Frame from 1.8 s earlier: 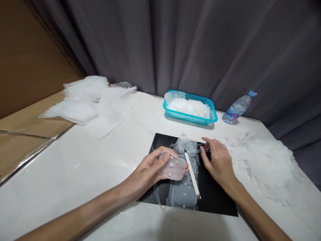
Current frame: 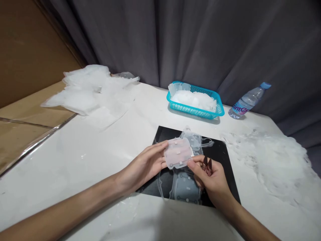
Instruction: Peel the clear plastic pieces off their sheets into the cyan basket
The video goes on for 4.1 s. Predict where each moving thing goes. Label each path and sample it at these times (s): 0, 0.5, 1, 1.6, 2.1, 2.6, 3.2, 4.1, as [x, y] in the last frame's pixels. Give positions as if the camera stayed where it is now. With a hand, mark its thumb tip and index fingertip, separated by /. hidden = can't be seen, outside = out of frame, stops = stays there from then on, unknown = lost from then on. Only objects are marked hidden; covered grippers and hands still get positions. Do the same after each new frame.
small pink-handled snips: [207, 166] [207, 165] [205, 160] [203, 158] [199, 167] [197, 168] stops
clear plastic piece: [178, 153] [178, 156] [177, 171] [173, 165] [171, 165] [175, 165] stops
left hand: [170, 142]/[184, 142] [174, 149]/[181, 149] [186, 166]/[183, 167] [181, 163]/[179, 159] [179, 163]/[173, 161] [180, 167]/[178, 164] stops
right hand: [189, 162]/[187, 167] [190, 161]/[190, 167] [192, 161]/[188, 158] [196, 161]/[195, 152] [195, 168]/[189, 163] [194, 172]/[188, 164] stops

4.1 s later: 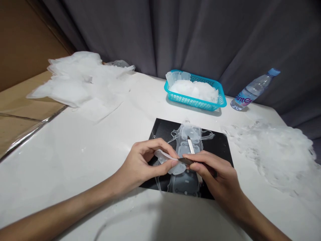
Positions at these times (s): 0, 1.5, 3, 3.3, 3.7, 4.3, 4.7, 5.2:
small pink-handled snips: [194, 164] [194, 164] [198, 160] [198, 162] [200, 161] [197, 163] [221, 133] [223, 128]
clear plastic piece: [171, 162] [171, 162] [171, 161] [171, 161] [173, 164] [173, 169] [173, 167] [167, 168]
left hand: [177, 163]/[175, 161] [177, 164]/[175, 161] [178, 162]/[176, 162] [177, 162]/[175, 160] [181, 165]/[174, 158] [184, 169]/[179, 164] [182, 168]/[178, 162] [177, 155]/[172, 156]
right hand: [192, 166]/[183, 160] [193, 165]/[185, 159] [194, 161]/[187, 158] [193, 163]/[185, 158] [186, 163]/[182, 163] [185, 165]/[187, 166] [214, 132]/[215, 139] [223, 128]/[219, 125]

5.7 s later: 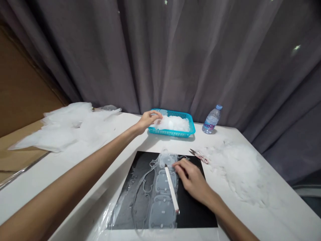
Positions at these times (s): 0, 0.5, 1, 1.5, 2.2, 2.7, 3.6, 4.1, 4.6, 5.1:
white craft knife: [172, 189] [181, 185] [186, 196] [195, 203] [197, 212] [196, 209] [196, 179] [194, 186] [192, 187] [191, 188]
clear plastic piece: [168, 161] [168, 161] [170, 162] [168, 163] [172, 168] [172, 170] [174, 168] stops
clear plastic sheet with cut-out frames: [161, 193] [161, 193] [163, 193] [165, 194] [165, 200] stops
left hand: [163, 116]/[161, 118] [166, 175]/[169, 163] [169, 158]/[167, 153] [164, 151]/[158, 152] [164, 150]/[163, 148] [170, 151]/[163, 152] [176, 190]/[179, 171] stops
right hand: [177, 168]/[174, 168] [179, 178]/[168, 164] [185, 193]/[177, 194] [192, 202]/[185, 210] [197, 211]/[186, 221] [196, 208]/[179, 211] [182, 177]/[178, 183] [179, 183]/[178, 185] [178, 182]/[176, 184] [178, 183]/[175, 185]

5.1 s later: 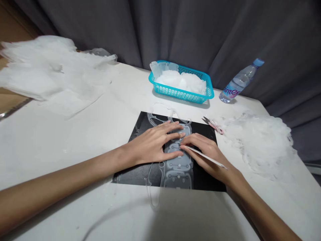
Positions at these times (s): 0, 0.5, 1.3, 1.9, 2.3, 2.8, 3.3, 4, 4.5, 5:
white craft knife: [204, 156] [214, 155] [199, 166] [216, 140] [224, 150] [194, 150] [196, 146] [200, 147] [210, 148] [193, 145]
clear plastic piece: [181, 132] [181, 132] [181, 132] [181, 129] [176, 134] [178, 131] [176, 131] [176, 133] [178, 135] [177, 152]
left hand: [181, 154]/[185, 135] [181, 154]/[185, 134] [183, 155]/[183, 122] [181, 136]/[175, 120] [184, 130]/[178, 138] [182, 131]/[181, 133] [178, 128]/[176, 136] [175, 130]/[181, 132] [176, 134]/[182, 135] [175, 149]/[181, 149]
right hand: [185, 148]/[182, 150] [191, 148]/[189, 150] [186, 144]/[177, 138] [196, 128]/[187, 126] [197, 136]/[181, 135] [185, 137]/[187, 143] [186, 140]/[183, 144] [187, 138]/[186, 142] [192, 136]/[197, 144] [178, 138]/[179, 143]

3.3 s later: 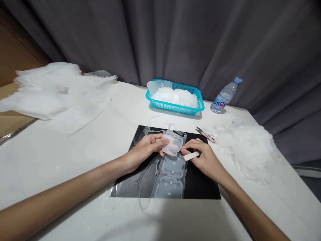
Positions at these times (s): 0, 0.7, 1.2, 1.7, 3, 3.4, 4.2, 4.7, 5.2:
white craft knife: [191, 156] [194, 157] [203, 157] [189, 156] hidden [184, 146] [199, 166] [194, 165] [195, 170]
clear plastic piece: [173, 143] [173, 145] [174, 147] [174, 163] [176, 160] [174, 163] [170, 155] [171, 158] [171, 159]
clear plastic sheet with cut-out frames: [168, 175] [168, 174] [168, 175] [168, 177] [171, 175] [176, 172] [170, 175] stops
left hand: [173, 141]/[173, 148] [171, 142]/[177, 144] [172, 146]/[177, 147] [172, 160]/[178, 160] [172, 159]/[174, 157] [169, 170]/[172, 176] [170, 146]/[169, 149] [173, 152]/[168, 145] [172, 161]/[167, 157]
right hand: [182, 151]/[180, 154] [182, 149]/[182, 153] [186, 147]/[191, 154] [174, 149]/[176, 154] [182, 152]/[180, 156] [183, 140]/[182, 145] [180, 156]/[181, 156] [181, 154]/[182, 151] [180, 154]/[179, 155]

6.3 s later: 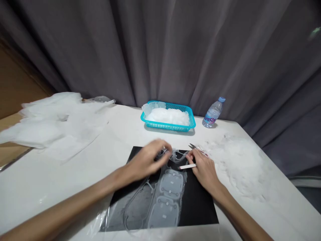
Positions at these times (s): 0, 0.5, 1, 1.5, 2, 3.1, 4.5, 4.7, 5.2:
white craft knife: [188, 167] [187, 144] [203, 172] [199, 189] [196, 192] [197, 199] [208, 185] [195, 185] [186, 162]
clear plastic piece: [172, 183] [170, 168] [172, 169] [172, 169] [172, 169] [172, 169] [168, 178] [169, 180] [169, 192]
clear plastic sheet with cut-out frames: [164, 193] [168, 179] [169, 184] [169, 184] [169, 184] [169, 184] [169, 184] [171, 195] [176, 183]
left hand: [170, 154]/[172, 151] [172, 185]/[175, 166] [174, 190]/[173, 174] [174, 192]/[175, 172] [174, 192]/[174, 171] [174, 192]/[174, 171] [171, 173]/[170, 175] [171, 175]/[167, 182] [165, 203]/[178, 198]
right hand: [188, 155]/[189, 157] [190, 141]/[187, 139] [187, 169]/[184, 177] [179, 184]/[179, 188] [177, 186]/[175, 188] [178, 187]/[175, 188] [188, 174]/[173, 179] [181, 164]/[174, 166] [177, 160]/[179, 165]

